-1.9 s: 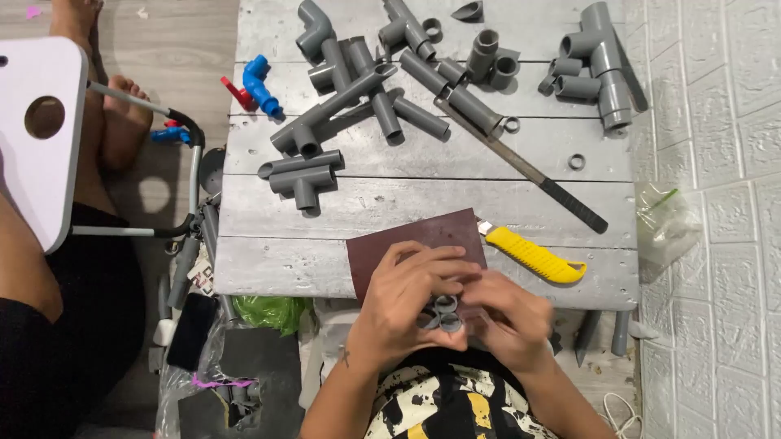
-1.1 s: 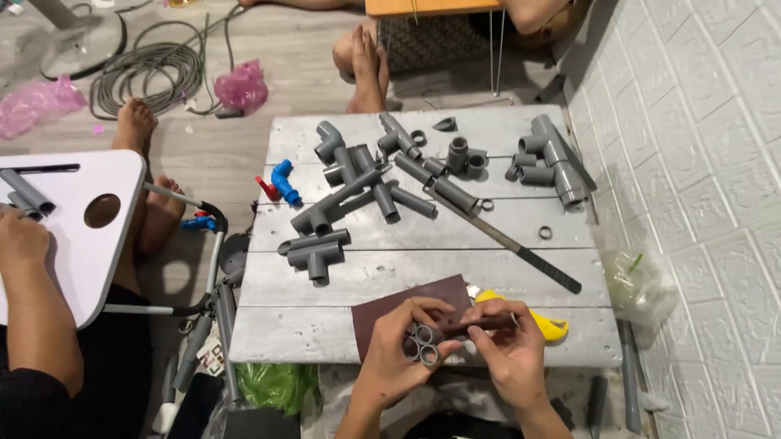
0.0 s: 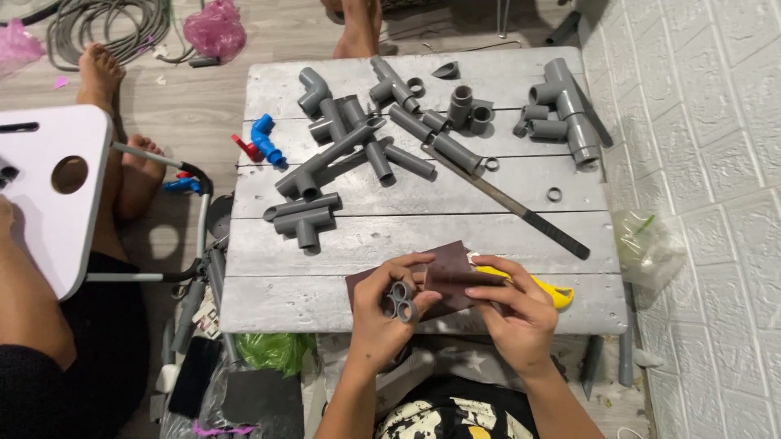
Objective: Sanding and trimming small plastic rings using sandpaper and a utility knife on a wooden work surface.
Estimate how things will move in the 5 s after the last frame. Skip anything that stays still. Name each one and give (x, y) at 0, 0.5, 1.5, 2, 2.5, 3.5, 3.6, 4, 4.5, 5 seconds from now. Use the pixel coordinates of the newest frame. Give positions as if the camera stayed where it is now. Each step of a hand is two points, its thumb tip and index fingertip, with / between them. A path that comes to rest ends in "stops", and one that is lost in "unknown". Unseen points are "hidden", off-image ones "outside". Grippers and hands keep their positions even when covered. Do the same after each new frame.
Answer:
cluster of gray plastic rings: (398, 304) (396, 306) (435, 337) (439, 339) (449, 359) (446, 339) (446, 342) (445, 342) (443, 340) (442, 331)
small folded piece of sandpaper: (461, 283) (463, 286) (489, 346) (476, 361) (483, 352) (476, 354) (475, 358) (474, 343) (477, 351) (501, 326)
left hand: (440, 299)/(412, 297) (435, 295)/(413, 297) (465, 365)/(449, 318) (461, 372)/(454, 327) (480, 363)/(463, 343) (465, 364)/(466, 321) (464, 366)/(464, 320) (472, 351)/(460, 321) (467, 349)/(461, 321) (467, 347)/(457, 310)
right hand: (470, 306)/(468, 296) (474, 303)/(480, 298) (464, 347)/(476, 330) (456, 357)/(469, 342) (458, 333)/(463, 322) (461, 322)/(461, 330) (457, 327)/(457, 333) (454, 321)/(463, 316) (452, 333)/(464, 329) (476, 317)/(489, 316)

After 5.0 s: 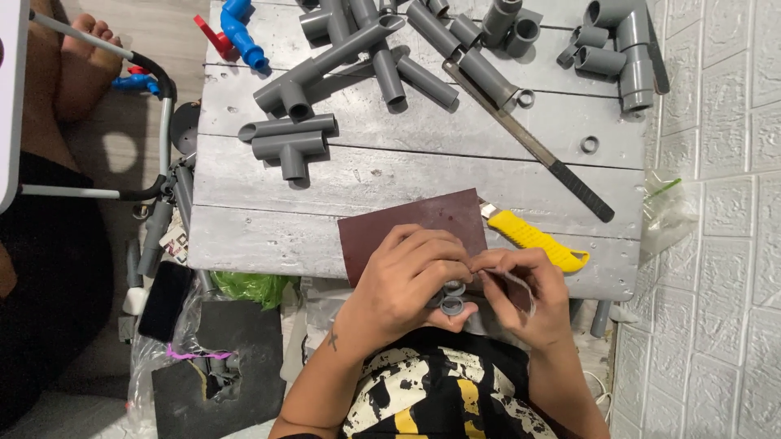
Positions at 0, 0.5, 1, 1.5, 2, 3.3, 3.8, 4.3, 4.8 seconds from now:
cluster of gray plastic rings: (449, 298) (440, 278) (424, 251) (410, 247) (392, 244) (426, 239) (440, 245) (462, 239) (468, 262)
small folded piece of sandpaper: (509, 288) (526, 262) (486, 266) (466, 254) (428, 243) (439, 260) (443, 262) (462, 257) (479, 278)
left hand: (479, 321)/(469, 272) (465, 275)/(466, 247) (462, 278)/(470, 253) (449, 258)/(446, 241) (434, 243)/(435, 248) (429, 276)/(458, 213) (440, 274)/(466, 218) (454, 269)/(466, 216) (496, 282)/(466, 228)
right hand: (481, 275)/(498, 277) (537, 276)/(509, 243) (481, 282)/(470, 272) (458, 271)/(463, 246) (458, 258)/(449, 241) (474, 283)/(455, 249) (471, 284)/(453, 244) (481, 269)/(483, 242) (477, 276)/(483, 241)

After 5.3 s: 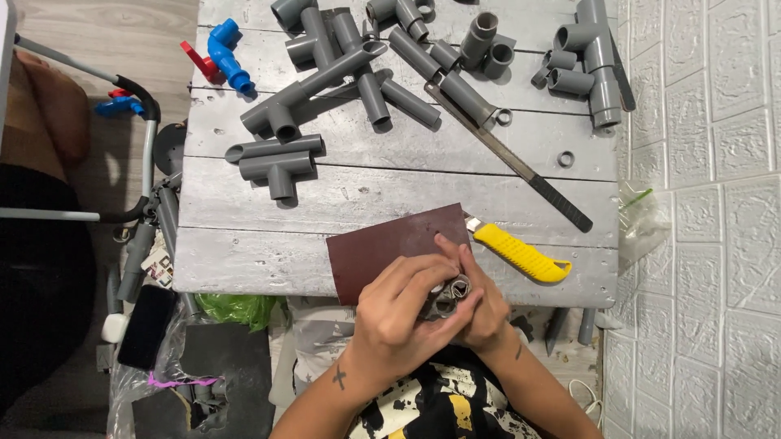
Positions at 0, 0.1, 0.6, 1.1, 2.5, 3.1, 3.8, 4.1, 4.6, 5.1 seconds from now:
cluster of gray plastic rings: (447, 296) (443, 297) (432, 284) (430, 300) (426, 332) (409, 333) (417, 359) (457, 339) (451, 354) (438, 278)
small folded piece of sandpaper: (459, 289) (456, 290) (430, 272) (433, 292) (458, 336) (447, 345) (418, 378) (435, 356) (433, 342) (466, 287)
left hand: (470, 293)/(452, 269) (468, 293)/(452, 267) (456, 287)/(445, 263) (454, 309)/(445, 285) (459, 360)/(444, 318) (440, 374)/(442, 320) (413, 380)/(427, 382) (445, 390)/(450, 260) (441, 397)/(486, 328) (471, 341)/(455, 243)
right hand: (455, 290)/(464, 247) (448, 292)/(456, 254) (444, 284)/(449, 265) (463, 291)/(445, 310) (461, 345)/(445, 367) (445, 356)/(442, 378) (439, 370)/(421, 374) (463, 351)/(447, 338) (464, 336)/(481, 354) (451, 298)/(446, 291)

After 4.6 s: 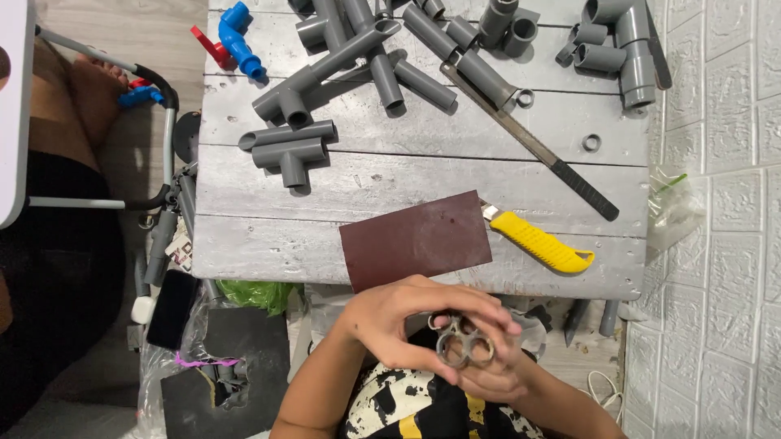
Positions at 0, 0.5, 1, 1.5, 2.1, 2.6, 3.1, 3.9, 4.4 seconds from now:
cluster of gray plastic rings: (461, 340) (450, 262) (446, 277) (451, 304) (444, 316) (377, 274) (396, 266) (430, 272) (438, 276)
small folded piece of sandpaper: (444, 327) (479, 272) (461, 297) (467, 318) (454, 368) (459, 316) (512, 308) (477, 300) (455, 276)
left hand: (449, 385)/(498, 317) (480, 332)/(468, 227) (456, 318)/(475, 260) (467, 352)/(480, 288) (454, 363)/(476, 302) (365, 300)/(405, 245) (364, 251)/(419, 248) (408, 245)/(458, 262) (422, 247)/(458, 274)
right hand: (476, 321)/(493, 340) (463, 283)/(458, 276) (481, 282)/(445, 299) (464, 342)/(451, 331) (464, 351)/(445, 331) (480, 319)/(424, 304) (504, 337)/(495, 288) (479, 302)/(464, 284) (487, 304)/(461, 263)

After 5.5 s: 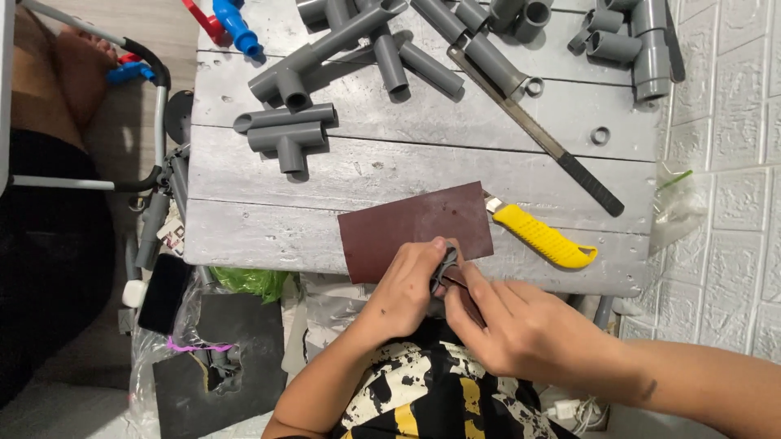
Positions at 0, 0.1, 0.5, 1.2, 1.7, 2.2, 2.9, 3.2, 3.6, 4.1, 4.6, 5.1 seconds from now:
cluster of gray plastic rings: (442, 268) (438, 266) (441, 263) (447, 276) hidden hidden (429, 268) (415, 289) (403, 250) (391, 311) (407, 248) (420, 242)
small folded piece of sandpaper: (459, 284) (456, 276) (461, 271) (476, 285) (492, 286) (451, 263) (441, 272) (474, 295) (527, 331) (552, 264) (546, 272) (467, 280)
left hand: (438, 243)/(453, 283) (435, 239)/(446, 281) (441, 237)/(448, 269) (450, 266)/(467, 266) (460, 333)/(472, 280) (441, 250)/(462, 251) (458, 245)/(446, 275) (430, 296)/(416, 301) (443, 208)/(415, 269) (418, 216)/(418, 333) (412, 221)/(434, 259) (405, 229)/(440, 229)
right hand: (480, 303)/(463, 283) (475, 295)/(460, 281) (484, 284)/(458, 257) (457, 290)/(477, 321) (470, 295)/(469, 320) (467, 291)/(447, 269) (464, 263)/(477, 250) (453, 285)/(472, 266) (544, 361)/(507, 320) (557, 302)/(537, 264) (569, 307)/(534, 270) (461, 303)/(441, 279)

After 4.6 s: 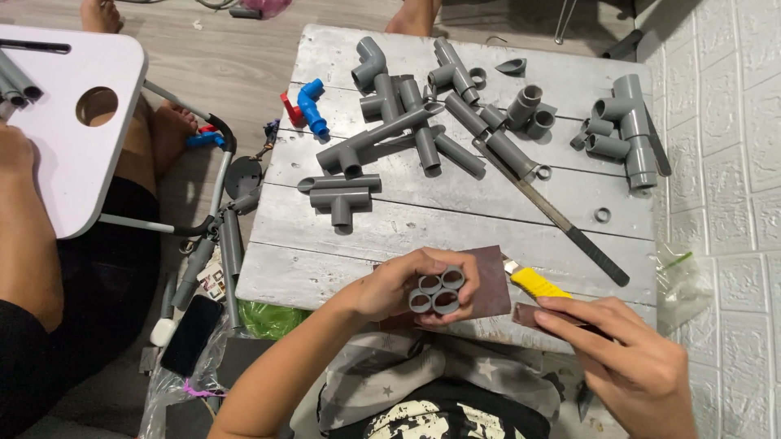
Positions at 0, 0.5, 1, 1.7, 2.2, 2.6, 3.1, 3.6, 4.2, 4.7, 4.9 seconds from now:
cluster of gray plastic rings: (437, 290) (445, 289) (446, 296) (447, 296) (448, 295) (462, 300) (472, 321) (490, 352) (476, 341) (477, 330) (478, 330)
small folded piece of sandpaper: (549, 322) (484, 322) (478, 330) (475, 325) (470, 325) (474, 330) (486, 336) (519, 359) (511, 340) (513, 352) (499, 350)
left hand: (442, 268)/(458, 300) (433, 276)/(461, 280) (434, 290)/(461, 284) (435, 289)/(461, 291) (452, 297)/(459, 290) (468, 294)/(471, 301) (468, 353)/(491, 287) (452, 345)/(508, 324) (455, 401)/(488, 265) (479, 364)/(499, 311) (474, 361)/(500, 317)
right hand: (571, 355)/(540, 319) (478, 344)/(463, 319) (470, 333)/(462, 313) (458, 335)/(454, 314) (482, 348)/(468, 327) (464, 351)/(455, 332) (484, 354)/(478, 346) (497, 364)/(517, 402) (505, 361)/(498, 346) (503, 355)/(473, 365) (516, 345)/(480, 352)

